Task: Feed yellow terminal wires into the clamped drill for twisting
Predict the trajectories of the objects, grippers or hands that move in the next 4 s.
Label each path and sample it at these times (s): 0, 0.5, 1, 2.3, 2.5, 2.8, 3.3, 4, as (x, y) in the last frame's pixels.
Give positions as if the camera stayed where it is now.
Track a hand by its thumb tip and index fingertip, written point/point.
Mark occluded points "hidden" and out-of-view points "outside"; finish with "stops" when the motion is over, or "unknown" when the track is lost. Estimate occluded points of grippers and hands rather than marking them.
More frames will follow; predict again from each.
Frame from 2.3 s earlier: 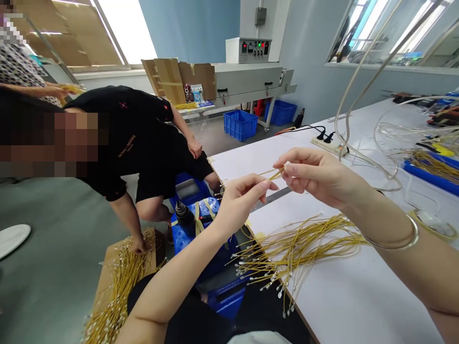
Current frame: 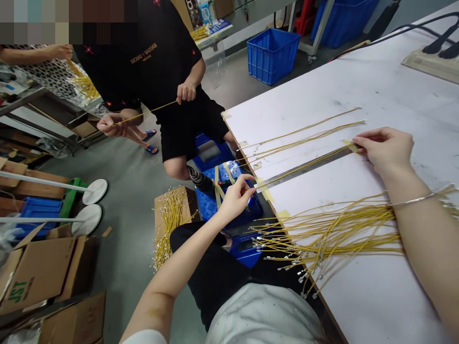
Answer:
left hand: (255, 189)/(255, 181) (252, 189)/(267, 183) (252, 189)/(265, 183) (250, 190)/(268, 183) (250, 190)/(268, 184) (252, 190)/(268, 184) (254, 189)/(267, 185) (257, 190)/(252, 186)

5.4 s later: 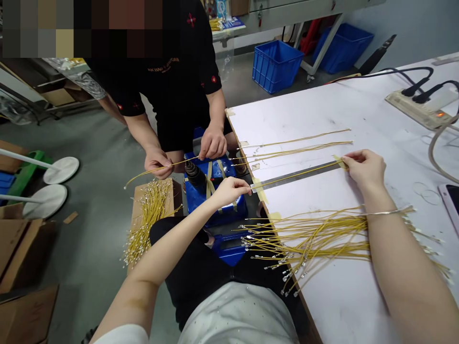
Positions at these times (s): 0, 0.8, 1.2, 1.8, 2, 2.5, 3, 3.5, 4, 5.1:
yellow terminal wire: (297, 173) (295, 173) (290, 169) (239, 157) (229, 153) stops
left hand: (249, 189)/(250, 195) (250, 187)/(249, 193) (239, 187)/(240, 193) (187, 179)/(190, 184) (178, 173)/(182, 177) (179, 167)/(182, 170) (179, 166)/(183, 170) (178, 165)/(183, 168) (179, 166)/(183, 166) (176, 163)/(178, 167)
right hand: (341, 159)/(344, 157) (342, 156)/(344, 155) (338, 149)/(342, 148) (281, 135)/(285, 133) (271, 134)/(274, 134) stops

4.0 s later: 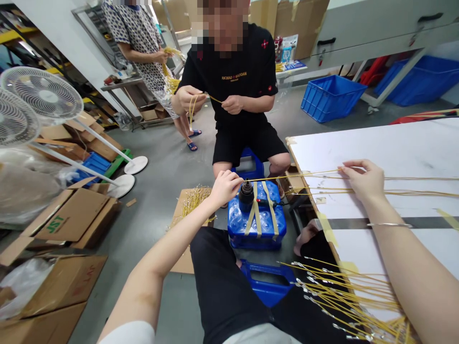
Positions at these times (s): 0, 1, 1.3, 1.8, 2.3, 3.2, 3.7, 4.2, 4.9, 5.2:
yellow terminal wire: (290, 176) (290, 175) (297, 170) (378, 185) (455, 203) (378, 197) stops
yellow terminal wire: hidden hidden hidden hidden hidden hidden (396, 275) (443, 281) (428, 281) (451, 280)
left hand: (241, 182)/(243, 182) (239, 178)/(239, 182) (243, 179)/(243, 180) (274, 193)/(276, 191) (329, 195)/(324, 203) (372, 253)/(383, 246) (401, 266)/(409, 258) outside outside/(456, 256) outside

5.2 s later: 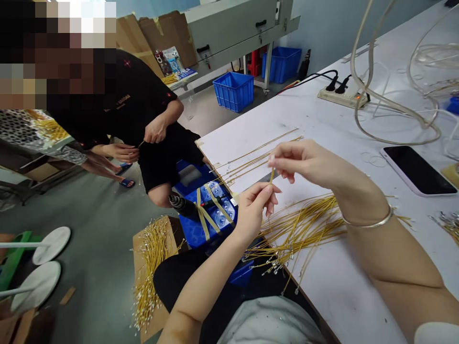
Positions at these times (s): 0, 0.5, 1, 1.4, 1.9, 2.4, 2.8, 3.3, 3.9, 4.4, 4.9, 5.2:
yellow terminal wire: (266, 208) (360, 168) (333, 143) (279, 165) (263, 177) (262, 175) (268, 176) stops
left hand: (275, 186)/(280, 193) (297, 216)/(300, 224) (259, 203)/(259, 207) (236, 207)/(238, 206) (227, 208)/(228, 210) (226, 205)/(230, 210) (231, 205)/(234, 211) (233, 202)/(234, 211) (236, 199)/(234, 211) (235, 200)/(233, 211) (232, 204)/(235, 209) (231, 205)/(234, 209)

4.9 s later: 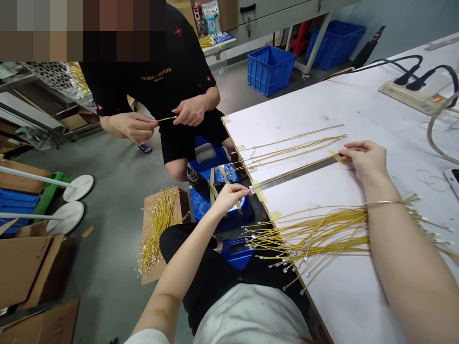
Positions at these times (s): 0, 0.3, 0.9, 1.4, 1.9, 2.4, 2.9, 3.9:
yellow terminal wire: (296, 170) (295, 171) (294, 171) (293, 171) (293, 171) (294, 171) (294, 171) (280, 169)
left hand: (251, 191)/(251, 196) (249, 191)/(250, 196) (250, 190)/(251, 195) (250, 190)/(251, 194) (250, 190)/(251, 193) (250, 190)/(252, 192) (249, 190)/(251, 191) (234, 188)/(238, 190)
right hand: (338, 151)/(345, 147) (339, 152)/(345, 147) (339, 153)/(344, 148) (338, 152)/(343, 148) (336, 153)/(344, 150) (339, 154)/(345, 150) (338, 154)/(345, 150) (326, 150)/(334, 145)

